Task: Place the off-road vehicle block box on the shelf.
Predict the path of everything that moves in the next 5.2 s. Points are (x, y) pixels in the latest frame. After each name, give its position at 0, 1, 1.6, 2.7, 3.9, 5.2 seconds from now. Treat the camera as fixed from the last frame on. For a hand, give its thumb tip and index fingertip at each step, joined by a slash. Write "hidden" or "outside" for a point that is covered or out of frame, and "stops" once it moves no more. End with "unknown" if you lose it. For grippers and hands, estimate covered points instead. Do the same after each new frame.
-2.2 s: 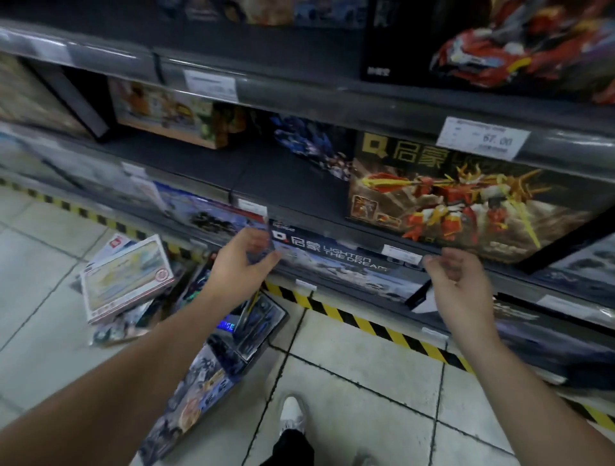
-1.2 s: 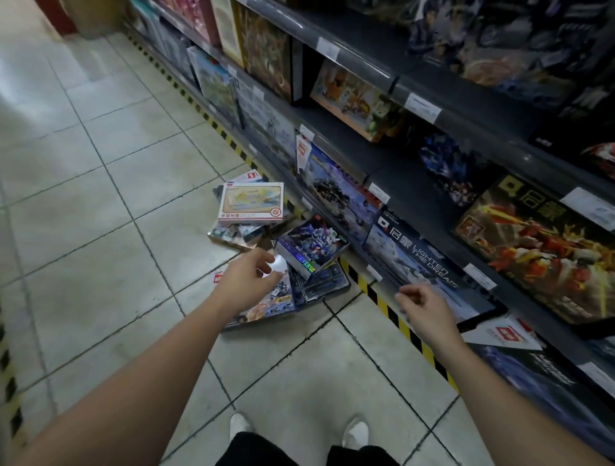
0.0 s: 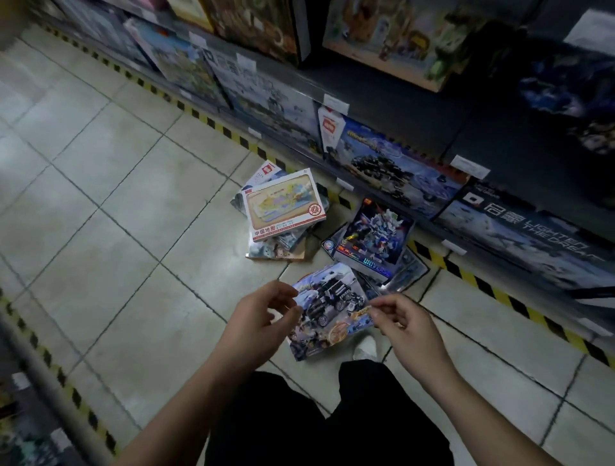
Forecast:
MineCity off-road vehicle block box: (327, 309) (327, 309) (326, 308) (333, 273) (488, 80) outside
left hand: (298, 307)/(299, 296) (300, 286)/(300, 278) (311, 293)/(314, 279) (311, 256)/(319, 231) outside outside
right hand: (372, 312)/(369, 305) (360, 300)/(373, 300) (350, 305)/(372, 297) (360, 287)/(381, 271) (612, 184)/outside outside

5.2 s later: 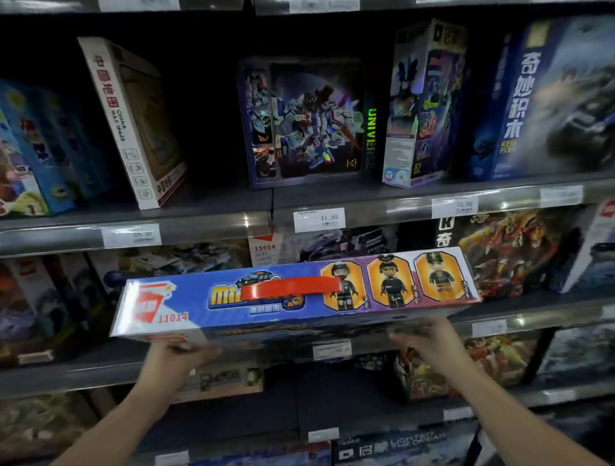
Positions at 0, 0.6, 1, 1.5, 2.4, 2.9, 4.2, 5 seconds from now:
MineCity off-road vehicle block box: (298, 307) (317, 291) (314, 279) (315, 281) (321, 282) (319, 282) (319, 274) (322, 273)
left hand: (219, 354)/(210, 337) (258, 327)/(242, 310) (259, 312)/(245, 296) (258, 312)/(244, 296) (260, 313)/(248, 299) (260, 311)/(245, 296) (264, 293)/(249, 283) (267, 302)/(246, 290)
right hand: (395, 342)/(401, 340) (385, 311)/(394, 292) (375, 290)/(397, 279) (376, 291)/(404, 276) (381, 286)/(413, 269) (377, 282)/(406, 268) (373, 271)/(404, 263) (380, 281)/(409, 279)

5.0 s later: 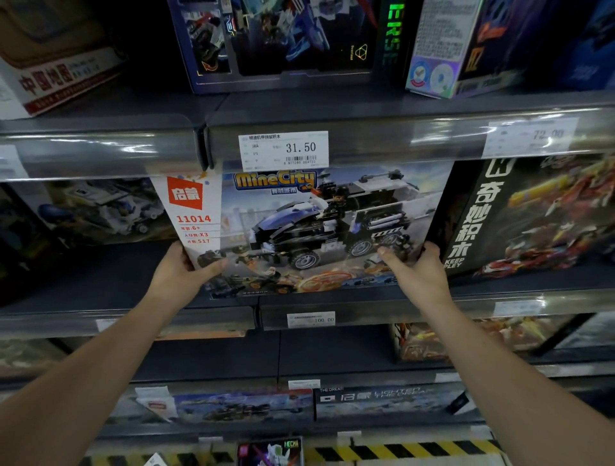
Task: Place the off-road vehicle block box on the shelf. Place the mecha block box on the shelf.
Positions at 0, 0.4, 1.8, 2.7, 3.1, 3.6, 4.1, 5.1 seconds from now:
Mecha Universe block box: hidden hidden outside outside outside (8, 462) outside outside
left hand: (225, 262)/(202, 243) (217, 322)/(185, 297) outside outside outside outside outside unknown
right hand: (381, 245)/(423, 241) (378, 301)/(406, 285) outside outside outside/(231, 461) (73, 462)/(113, 389) outside outside

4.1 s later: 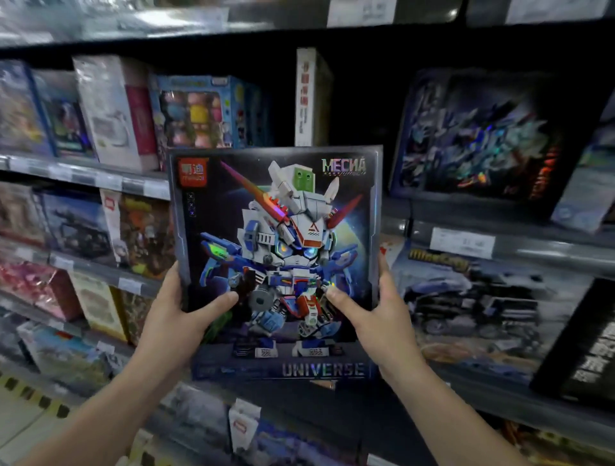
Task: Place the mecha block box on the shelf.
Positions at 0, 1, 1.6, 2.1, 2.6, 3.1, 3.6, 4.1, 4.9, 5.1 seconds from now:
Mecha Universe block box: (279, 262) (506, 97) (483, 123) (463, 120) (458, 101) (473, 137) (452, 142) (451, 144) (461, 146) (462, 145)
left hand: (235, 295)/(214, 259) (444, 143)/(402, 78) (430, 166)/(396, 116) (424, 163)/(372, 117) (420, 143)/(389, 124) (384, 177)/(355, 140) (385, 177)/(371, 152) (393, 167)/(374, 153) (391, 161)/(377, 154) (389, 163)/(375, 157)
right hand: (330, 290)/(365, 250) (553, 156)/outside (527, 170)/(590, 124) (519, 152)/(591, 99) (536, 116)/outside (491, 129)/(526, 42) (459, 122)/(487, 43) (461, 109)/(486, 42) (466, 108)/(490, 39) (477, 117)/(495, 51)

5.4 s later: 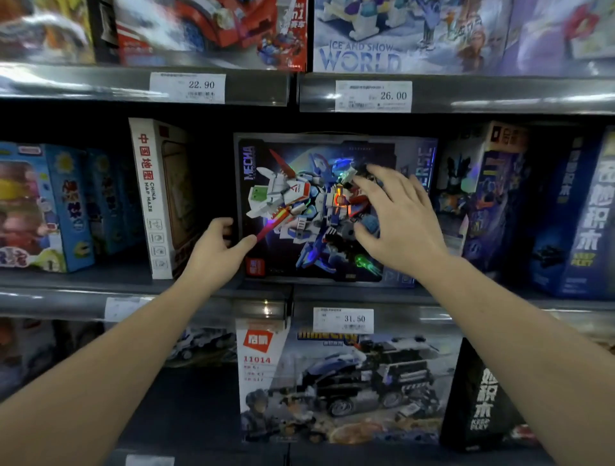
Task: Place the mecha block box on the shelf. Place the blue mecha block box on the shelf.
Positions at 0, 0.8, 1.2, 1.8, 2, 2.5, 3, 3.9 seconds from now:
left hand: (253, 234)/(229, 218) (246, 417)/(228, 386) outside outside outside outside outside outside
right hand: (356, 222)/(358, 178) (353, 435)/(352, 403) outside outside outside outside outside outside

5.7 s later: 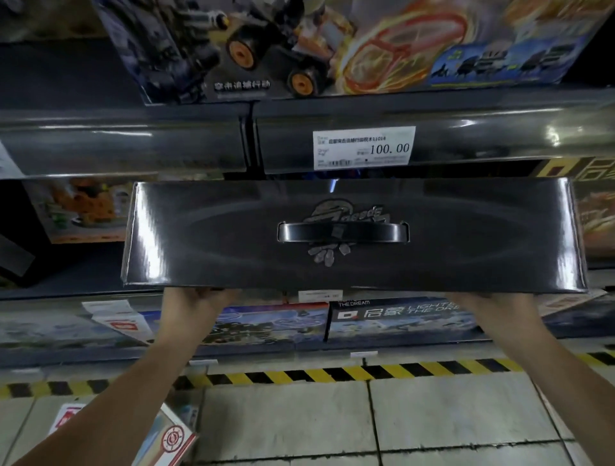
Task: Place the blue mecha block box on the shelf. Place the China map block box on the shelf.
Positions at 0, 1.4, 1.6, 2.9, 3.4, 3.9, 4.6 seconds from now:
blue mecha block box: (351, 235) (343, 205) (346, 205) (308, 224) (308, 224) hidden hidden
left hand: (243, 291)/(234, 273) (260, 219)/(231, 203) (260, 222)/(226, 201) outside unknown
right hand: (437, 294)/(441, 279) (427, 214)/(452, 202) (426, 218)/(451, 212) (24, 457)/(62, 415) outside outside/(42, 452) (151, 435)/(174, 401)

